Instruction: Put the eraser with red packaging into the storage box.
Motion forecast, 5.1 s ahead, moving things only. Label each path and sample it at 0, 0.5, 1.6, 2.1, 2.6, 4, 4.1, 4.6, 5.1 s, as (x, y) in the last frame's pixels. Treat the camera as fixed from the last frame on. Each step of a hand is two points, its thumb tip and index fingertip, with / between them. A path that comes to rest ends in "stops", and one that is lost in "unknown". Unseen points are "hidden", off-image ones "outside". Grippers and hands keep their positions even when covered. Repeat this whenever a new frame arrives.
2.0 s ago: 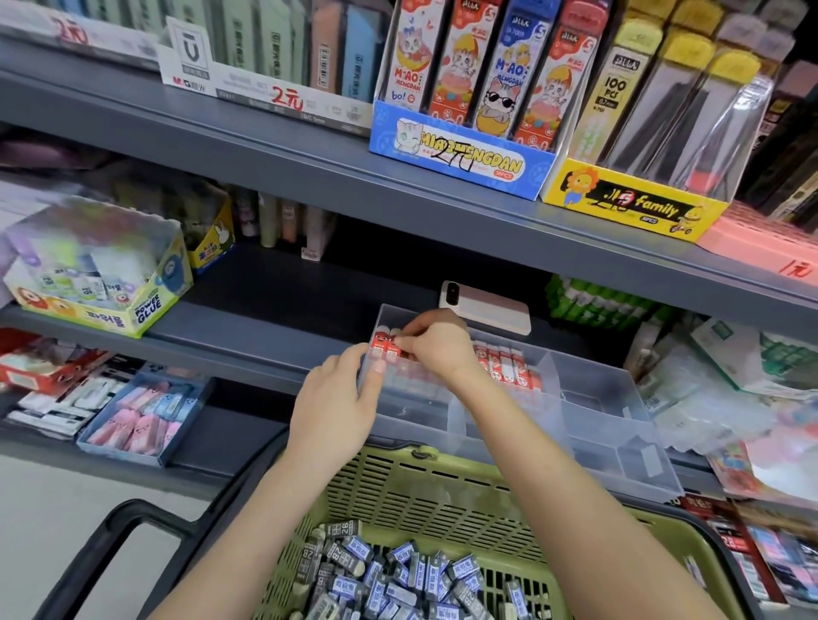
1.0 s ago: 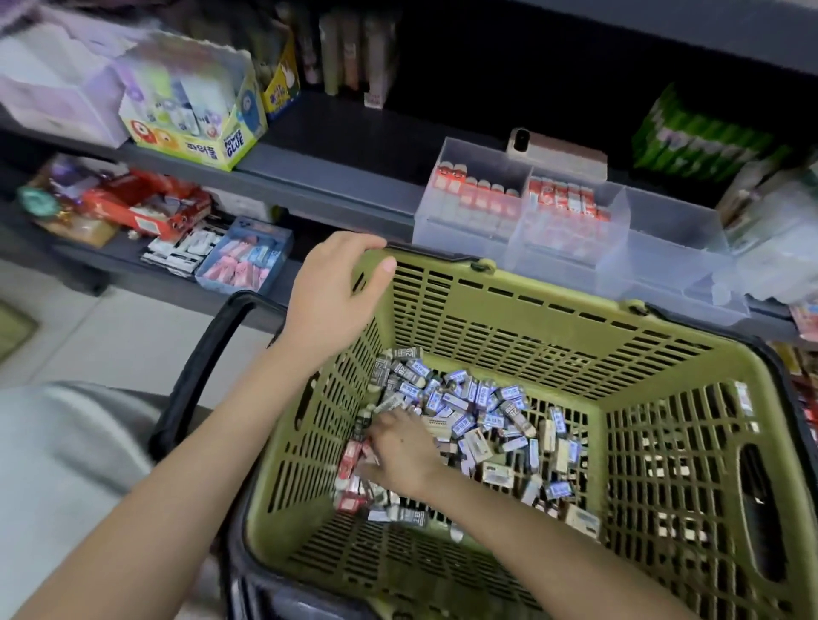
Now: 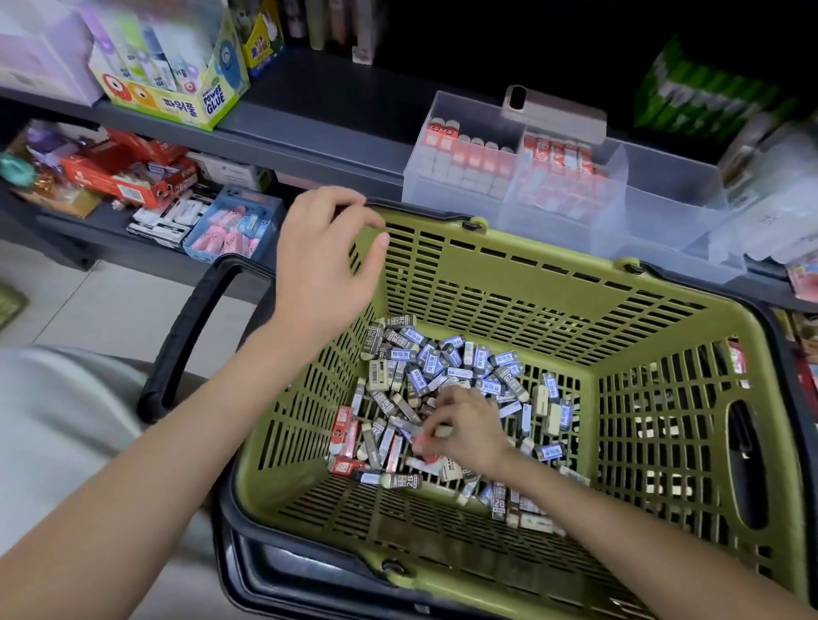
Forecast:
red-sleeved white eraser: (346, 467) (346, 467) (346, 467) (346, 467) (346, 467) (346, 467) (346, 467) (378, 418) (588, 244)
red-sleeved white eraser: hidden hidden hidden hidden hidden (366, 299) (368, 299) (371, 302) (405, 173)
red-sleeved white eraser: hidden hidden hidden hidden hidden (344, 312) (347, 312) (348, 314) (384, 193)
left hand: (379, 232)/(374, 225) (406, 311)/(413, 331) (400, 280)/(391, 301) (390, 257)/(392, 280) (389, 258)/(393, 279) (400, 272)/(409, 275) (399, 268)/(413, 277) (402, 267)/(416, 280) (414, 110)/(430, 135)
right hand: (408, 444)/(414, 434) (406, 456)/(414, 465) (371, 410)/(367, 404) (384, 437)/(390, 423) (327, 442)/(341, 436) (379, 390)/(380, 397) (353, 430)/(358, 424) (366, 394)/(364, 397) (544, 275)/(548, 258)

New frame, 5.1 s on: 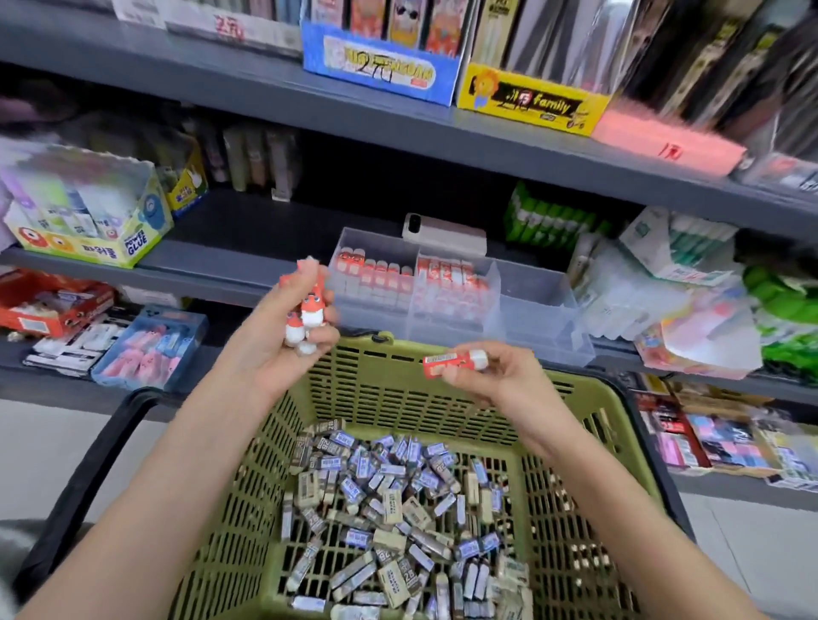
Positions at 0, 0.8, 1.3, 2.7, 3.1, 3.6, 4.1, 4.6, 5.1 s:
red-sleeved white eraser: (455, 362) (371, 266) hidden (365, 260) stops
red-sleeved white eraser: (312, 308) (301, 259) (307, 247) (383, 265) (382, 268) (379, 264) (375, 258) stops
red-sleeved white eraser: hidden hidden hidden (294, 269) (299, 263) (296, 247) (403, 232) (397, 273) (390, 263)
red-sleeved white eraser: hidden hidden hidden hidden hidden hidden hidden (303, 280) (307, 263)
red-sleeved white eraser: (294, 326) (293, 279) (292, 285) (282, 291) (285, 291) (280, 286) (283, 286) (286, 294) (292, 287)
left hand: (314, 262)/(331, 277) (288, 226)/(297, 244) (307, 238)/(311, 245) (285, 242)/(292, 250) (285, 241)/(294, 248) (283, 234)/(291, 238) (269, 232)/(282, 252) (293, 249)/(301, 250) (290, 238)/(302, 229)
right hand: (438, 380)/(438, 367) (372, 247)/(373, 249) (341, 231)/(335, 207) (381, 250)/(384, 247) (386, 250)/(387, 240) (311, 241)/(308, 256) (420, 219)/(413, 217) (394, 259)/(394, 258) (301, 264)/(313, 291)

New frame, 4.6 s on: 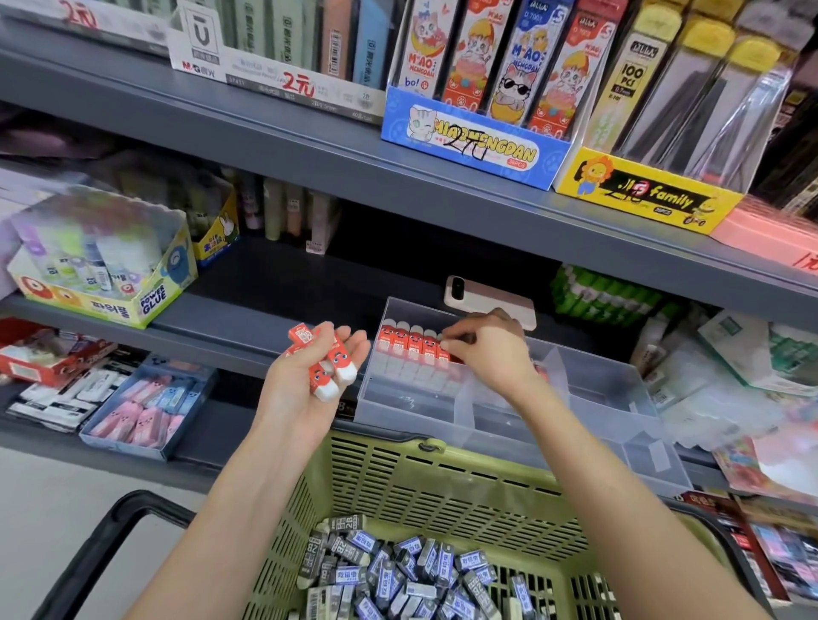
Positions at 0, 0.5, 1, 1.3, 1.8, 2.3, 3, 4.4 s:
red-sleeved white eraser: (341, 363) (351, 349) (461, 338) (460, 347) hidden hidden hidden hidden
red-sleeved white eraser: (305, 339) (310, 331) (326, 342) (336, 338) (362, 330) (382, 334) (389, 331) (388, 328)
red-sleeved white eraser: (321, 380) (331, 376) (333, 382) (333, 378) (322, 356) (337, 375) (347, 344) (405, 332)
left hand: (334, 327)/(342, 328) (335, 319)/(347, 305) (337, 320)/(345, 318) (344, 322)/(353, 330) (359, 323)/(364, 332) (316, 305)/(361, 327) (343, 333)/(343, 311) (395, 360)/(385, 320)
right hand: (442, 337)/(440, 334) (346, 354)/(355, 384) (462, 318)/(456, 316) (454, 323)/(460, 325) (388, 317)/(379, 312) (382, 357)/(375, 335) (391, 321)/(401, 327) (414, 324)/(411, 318)

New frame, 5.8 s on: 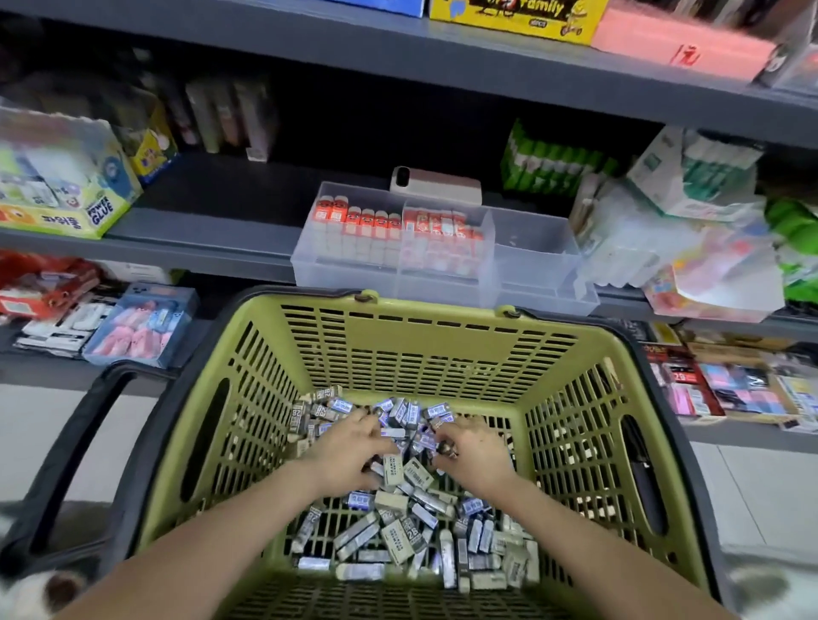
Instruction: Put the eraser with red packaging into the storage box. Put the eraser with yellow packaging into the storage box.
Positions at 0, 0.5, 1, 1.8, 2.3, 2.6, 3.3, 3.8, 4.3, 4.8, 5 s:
pale yellow eraser: hidden hidden hidden hidden hidden hidden (448, 346) (474, 289) (515, 231) (511, 239) (509, 242)
pale yellow eraser: hidden hidden hidden hidden hidden hidden (446, 404) (456, 364) (446, 301) (438, 263) (443, 265)
pale yellow eraser: hidden hidden hidden hidden hidden hidden (416, 391) (422, 356) (412, 296) (401, 258) (408, 263)
pale yellow eraser: hidden hidden hidden hidden hidden hidden (421, 362) (414, 326) (401, 267) (390, 229) (395, 232)
pale yellow eraser: hidden hidden (458, 438) (406, 455) (408, 460) (411, 470) hidden hidden hidden hidden hidden
pale yellow eraser: hidden (397, 435) (417, 449) (391, 453) (394, 459) (398, 469) hidden hidden hidden hidden hidden
left hand: (384, 474)/(400, 443) (404, 441)/(396, 435) (415, 410)/(437, 435) (421, 422)/(430, 442) (426, 430)/(433, 450) (436, 444)/(435, 460) (448, 344)/(470, 370) (457, 300)/(482, 329) (446, 248)/(473, 274) (432, 209)/(458, 232) (436, 210)/(462, 238)
right hand: (434, 452)/(433, 438) (462, 443)/(494, 425) (449, 444)/(455, 437) (496, 581)/(495, 512) (483, 567)/(491, 515) (470, 573)/(496, 523) (410, 382)/(420, 361) (463, 290)/(456, 307) (516, 225)/(519, 221) (518, 222)/(503, 232) (468, 238)/(455, 210)

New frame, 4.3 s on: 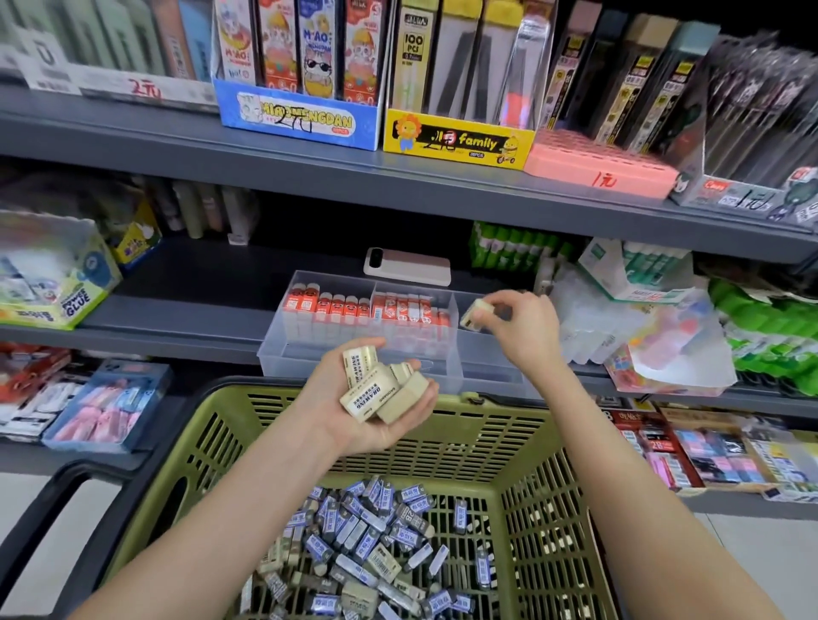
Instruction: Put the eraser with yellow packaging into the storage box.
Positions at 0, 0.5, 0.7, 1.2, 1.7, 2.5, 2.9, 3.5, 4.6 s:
pale yellow eraser: (477, 314) (473, 323) (471, 327) (466, 338) stops
pale yellow eraser: (403, 398) (397, 357) (403, 358) (487, 288) (471, 325) hidden hidden hidden hidden
pale yellow eraser: (369, 392) (364, 350) (372, 355) (369, 356) (372, 345) (487, 279) (466, 322) hidden hidden
pale yellow eraser: (359, 364) (350, 326) (355, 329) (352, 333) (353, 324) (359, 330) (361, 330) (390, 326) hidden
pale yellow eraser: hidden hidden hidden hidden hidden (395, 343) (396, 343) hidden (414, 347)
pale yellow eraser: hidden hidden hidden hidden hidden (375, 360) (375, 359) hidden (388, 348)
left hand: (402, 345)/(429, 370) (390, 307)/(415, 327) (394, 308)/(420, 332) (388, 315)/(415, 332) (390, 308)/(413, 325) (393, 310)/(418, 327) (390, 312)/(418, 325) (414, 318)/(429, 325) (420, 328)/(443, 332)
right hand: (477, 310)/(480, 305) (477, 308)/(466, 315) (419, 341)/(408, 313) (495, 280)/(495, 282) (475, 307)/(473, 323) (484, 284)/(492, 270) (463, 317)/(457, 312) (388, 331)/(393, 319) (433, 293)/(427, 322)

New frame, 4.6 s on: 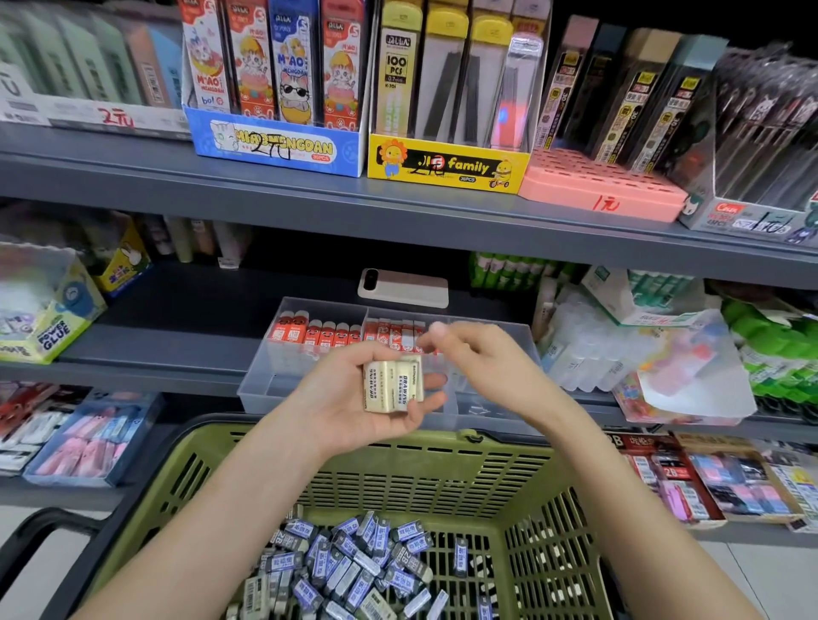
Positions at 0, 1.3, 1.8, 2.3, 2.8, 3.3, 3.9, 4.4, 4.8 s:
pale yellow eraser: (404, 385) (494, 347) (478, 375) stops
pale yellow eraser: (389, 386) (389, 377) (412, 375) (472, 336) (481, 360) stops
pale yellow eraser: (376, 386) (369, 381) (386, 379) (390, 379) (406, 368) (452, 340) (480, 351) stops
left hand: (409, 365)/(436, 366) (395, 361)/(424, 365) (416, 355)/(434, 357) (419, 343)/(443, 365) (409, 387)/(426, 368) (440, 365)/(435, 362) (392, 398)/(400, 389) (303, 524)/(316, 506) outside/(347, 618)
right hand: (423, 326)/(418, 355) (495, 336)/(496, 332) (480, 335)/(484, 352) (474, 339)/(479, 325) (494, 346)/(478, 356) (465, 335)/(462, 333) (485, 338)/(479, 335) (388, 571)/(392, 560) (371, 599)/outside

